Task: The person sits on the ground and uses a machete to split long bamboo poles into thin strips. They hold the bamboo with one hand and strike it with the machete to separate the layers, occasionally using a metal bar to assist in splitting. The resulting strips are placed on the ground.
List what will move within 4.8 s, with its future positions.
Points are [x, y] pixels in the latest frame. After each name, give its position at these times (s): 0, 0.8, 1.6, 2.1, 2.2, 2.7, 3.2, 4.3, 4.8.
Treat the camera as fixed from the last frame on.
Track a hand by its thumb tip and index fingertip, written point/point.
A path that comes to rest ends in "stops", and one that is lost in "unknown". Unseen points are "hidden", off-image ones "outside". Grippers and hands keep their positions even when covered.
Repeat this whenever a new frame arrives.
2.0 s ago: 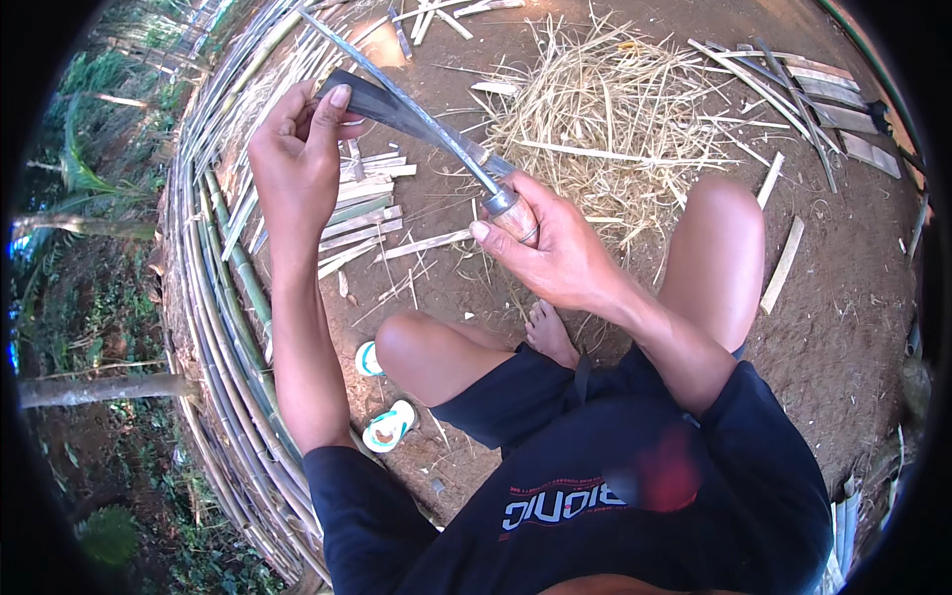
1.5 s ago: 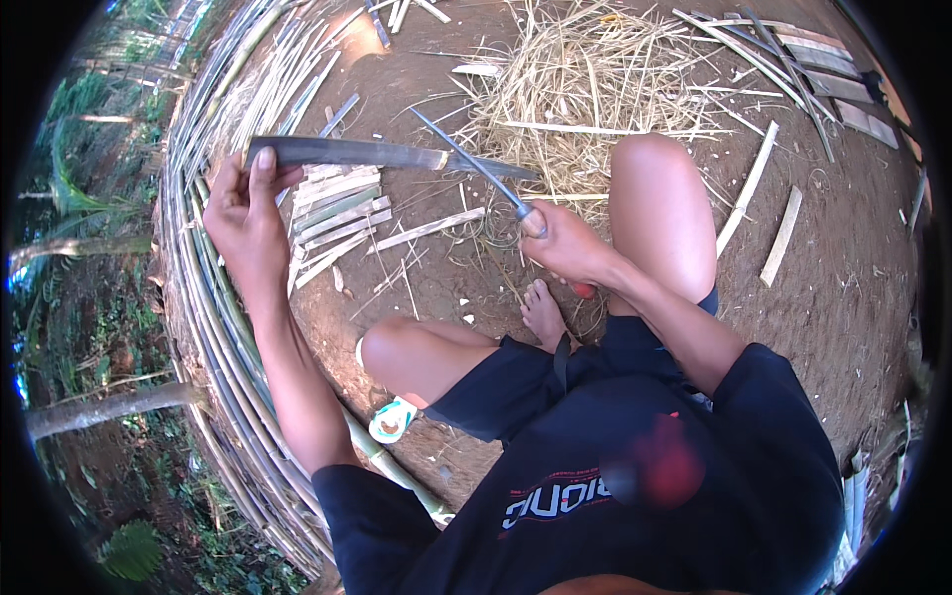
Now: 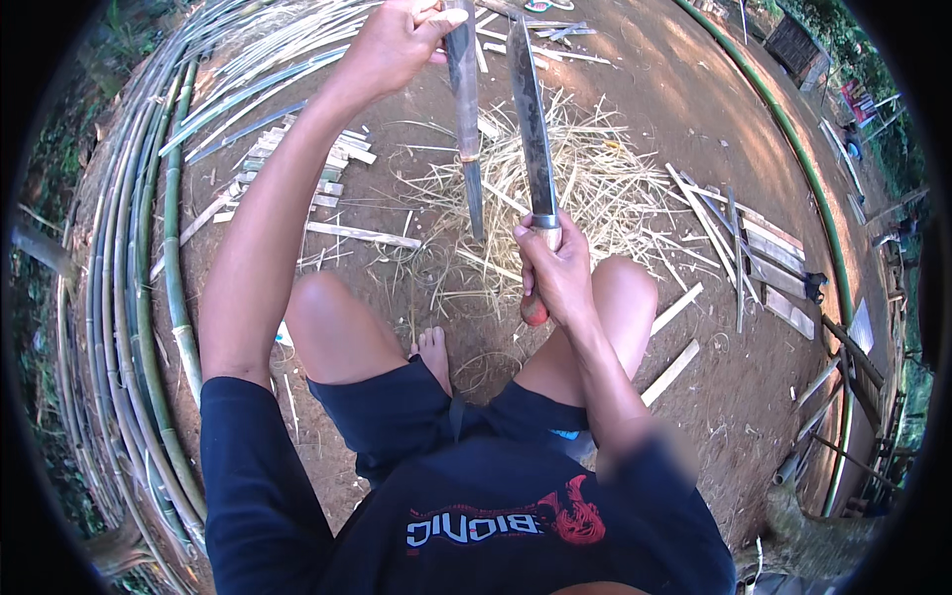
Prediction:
machete with red-tipped handle: [537, 164] [503, 172] [481, 196] [482, 173] [464, 197] [463, 180] [455, 214] [459, 201] [440, 201]
dark-skinned bamboo slat: [467, 126] [457, 135] [428, 144] [431, 141] [430, 146] [432, 143] [419, 171] [432, 179] [418, 176]
left hand: [458, 11]/[463, 11] [452, 132]/[454, 123] [427, 144]/[429, 144] [432, 151]/[428, 157] [430, 152]/[429, 157] [436, 157]/[437, 158] [408, 162]/[409, 161] [422, 177]/[420, 169] [411, 178]/[411, 175]
right hand: [522, 229]/[527, 229] [483, 235]/[493, 241] [471, 245]/[476, 250] [463, 244]/[466, 243] [461, 248]/[464, 245] [469, 249]/[470, 249] [465, 266]/[468, 268] [472, 257]/[467, 259] [468, 264]/[462, 254]

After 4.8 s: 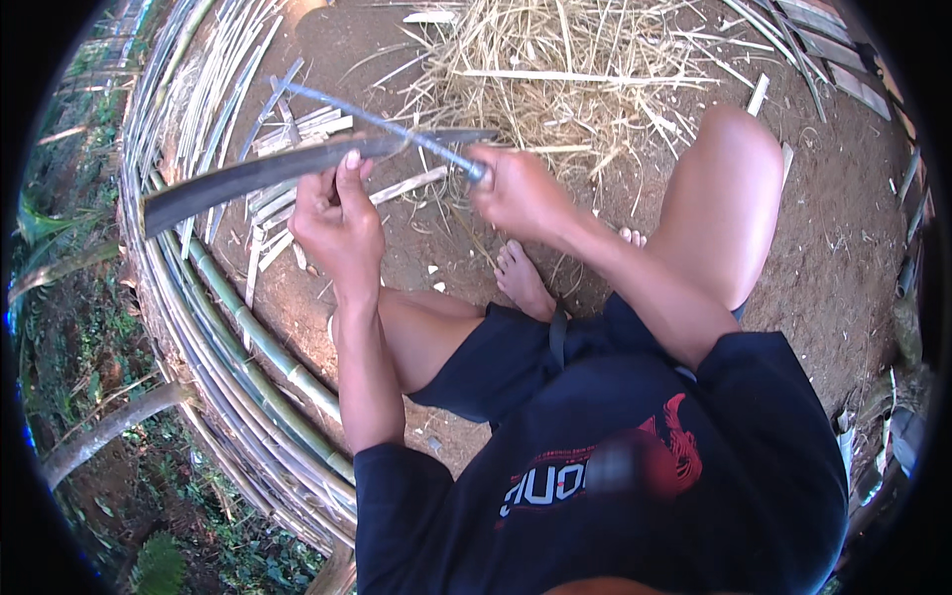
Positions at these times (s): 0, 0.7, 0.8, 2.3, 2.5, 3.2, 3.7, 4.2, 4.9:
machete with red-tipped handle: [416, 140] [462, 101] [458, 106] [417, 160] [446, 166] [534, 160] [535, 168] [541, 181] [534, 175]
dark-skinned bamboo slat: [357, 150] [368, 66] [366, 67] [306, 158] [312, 167] [323, 137] [366, 132] [445, 76] [341, 190]
left hand: [350, 161]/[350, 154] [336, 73]/[338, 60] [328, 62]/[329, 47] [161, 227]/[232, 167] [171, 264]/[230, 206] [167, 257]/[220, 198] [169, 263]/[201, 210] [154, 313]/[171, 279] [182, 226]/[196, 198]
right hand: [490, 188]/[480, 177] [505, 151]/[498, 141] [505, 141]/[498, 135] [477, 213]/[488, 202] [489, 215]/[494, 211] [554, 198]/[553, 187] [548, 217]/[553, 215] [554, 213]/[559, 199] [533, 195]/[543, 183]

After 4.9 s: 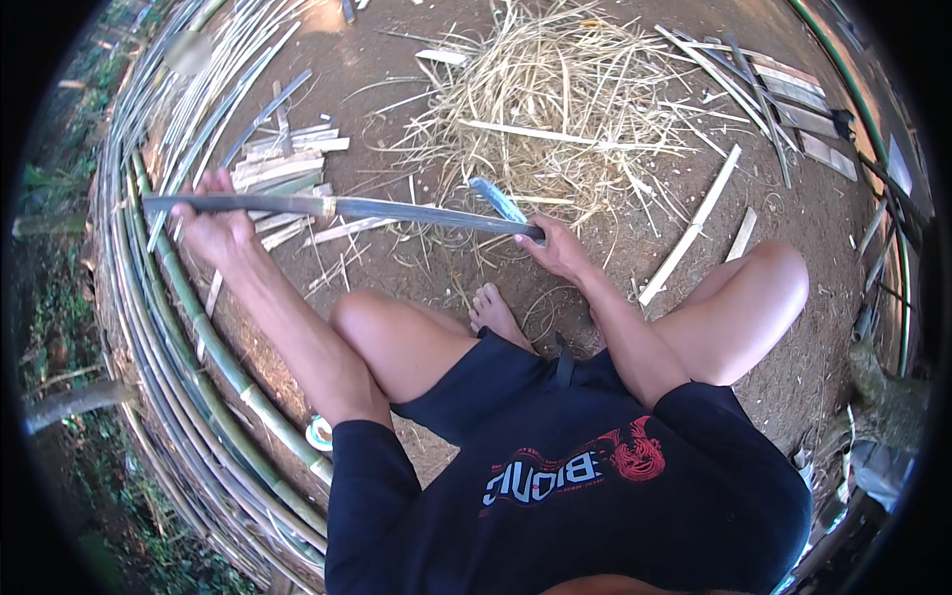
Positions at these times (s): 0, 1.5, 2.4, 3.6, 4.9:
dark-skinned bamboo slat: [342, 207] [782, 104] stops
bamboo slat with reddish node: [693, 228] [693, 228] [693, 228] [693, 228] [722, 149]
left hand: [176, 207]/[195, 181] [321, 81]/[332, 78] [404, 312]/[425, 302] [401, 257]/[415, 257] [415, 225]/[426, 230]
right hand: [520, 239]/[529, 229] [730, 169]/[731, 158] [672, 130]/[660, 126] [686, 277]/[681, 282] [685, 231]/[686, 245]

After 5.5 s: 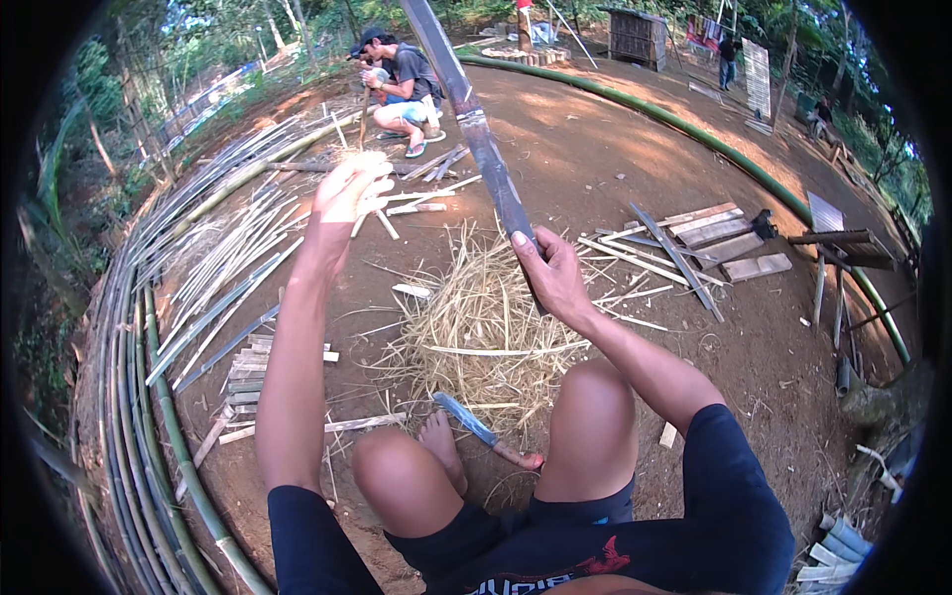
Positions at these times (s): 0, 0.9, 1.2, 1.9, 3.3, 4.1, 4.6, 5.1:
bamboo slat with reddish node: [476, 131] [392, 224] [396, 226] [404, 235] [403, 237] [399, 235] [472, 299] [458, 279]
left hand: [368, 172]/[381, 164] [391, 247]/[385, 228] [398, 257]/[392, 239] [406, 262]/[406, 252] [402, 259]/[402, 250] [386, 257]/[385, 246] [420, 308]/[423, 288] [437, 291]/[440, 273]
right hand: [519, 237]/[525, 264] [428, 328]/[442, 337] [438, 338]/[452, 336] [446, 334]/[454, 331] [446, 334]/[455, 330] [431, 346]/[448, 353] [452, 300]/[449, 321] [464, 285]/[458, 308]

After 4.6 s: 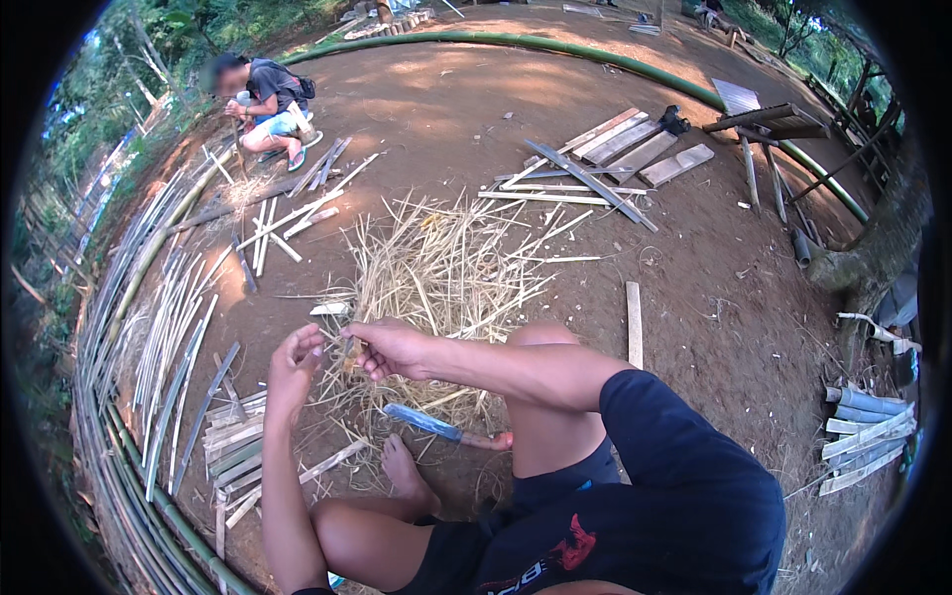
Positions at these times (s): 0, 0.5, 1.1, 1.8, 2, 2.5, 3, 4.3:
machete with red-tipped handle: [446, 431] [446, 431] [446, 431] [451, 427] [449, 425] [430, 434] [448, 442] [455, 391]
bamboo slat with reddish node: [345, 339] [323, 324] [293, 359] [287, 364] [277, 369] [270, 385] [270, 410] [282, 393]
left hand: [319, 349]/[316, 326] [318, 335]/[314, 315] [220, 354]/[214, 331] [227, 348]/[222, 338] [213, 350]/[212, 351] [204, 354]/[198, 341] [179, 377]/[168, 361] [195, 376]/[197, 362]
right hand: [342, 332]/[349, 354] [348, 312]/[351, 338] [427, 413]/[434, 405] [476, 444]/[477, 425] [471, 439]/[476, 424] [433, 443]/[440, 444] [448, 450]/[454, 452] [453, 413]/[460, 412]

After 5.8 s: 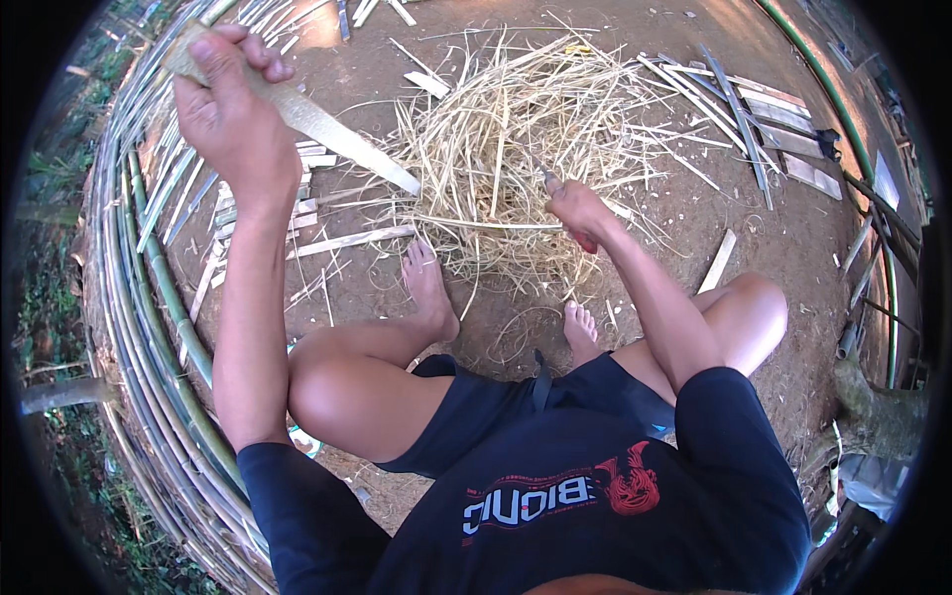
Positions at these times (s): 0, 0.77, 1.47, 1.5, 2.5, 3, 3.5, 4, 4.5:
machete with red-tipped handle: [556, 193] [532, 208] [452, 159] [448, 163] [438, 208] [414, 225] [443, 210] [502, 216] [514, 227]
bamboo slat with reddish node: [327, 131] [378, 130] [369, 163] [374, 165] [391, 218] [385, 217] [384, 203] [353, 171] [486, 284]
left hand: [207, 34]/[249, 30] [236, 36]/[273, 25] [212, 146]/[209, 125] [215, 155]/[212, 133] [271, 302]/[251, 264] [236, 315]/[220, 277] [219, 260]/[209, 232] [180, 170]/[185, 162] [431, 454]/[448, 420]
right hand: [552, 199]/[557, 209] [524, 234]/[530, 237] [477, 252]/[487, 242] [472, 253]/[482, 244] [472, 264]/[485, 261] [467, 274]/[465, 266] [489, 251]/[487, 241] [520, 247]/[524, 248] [525, 252]/[531, 258]

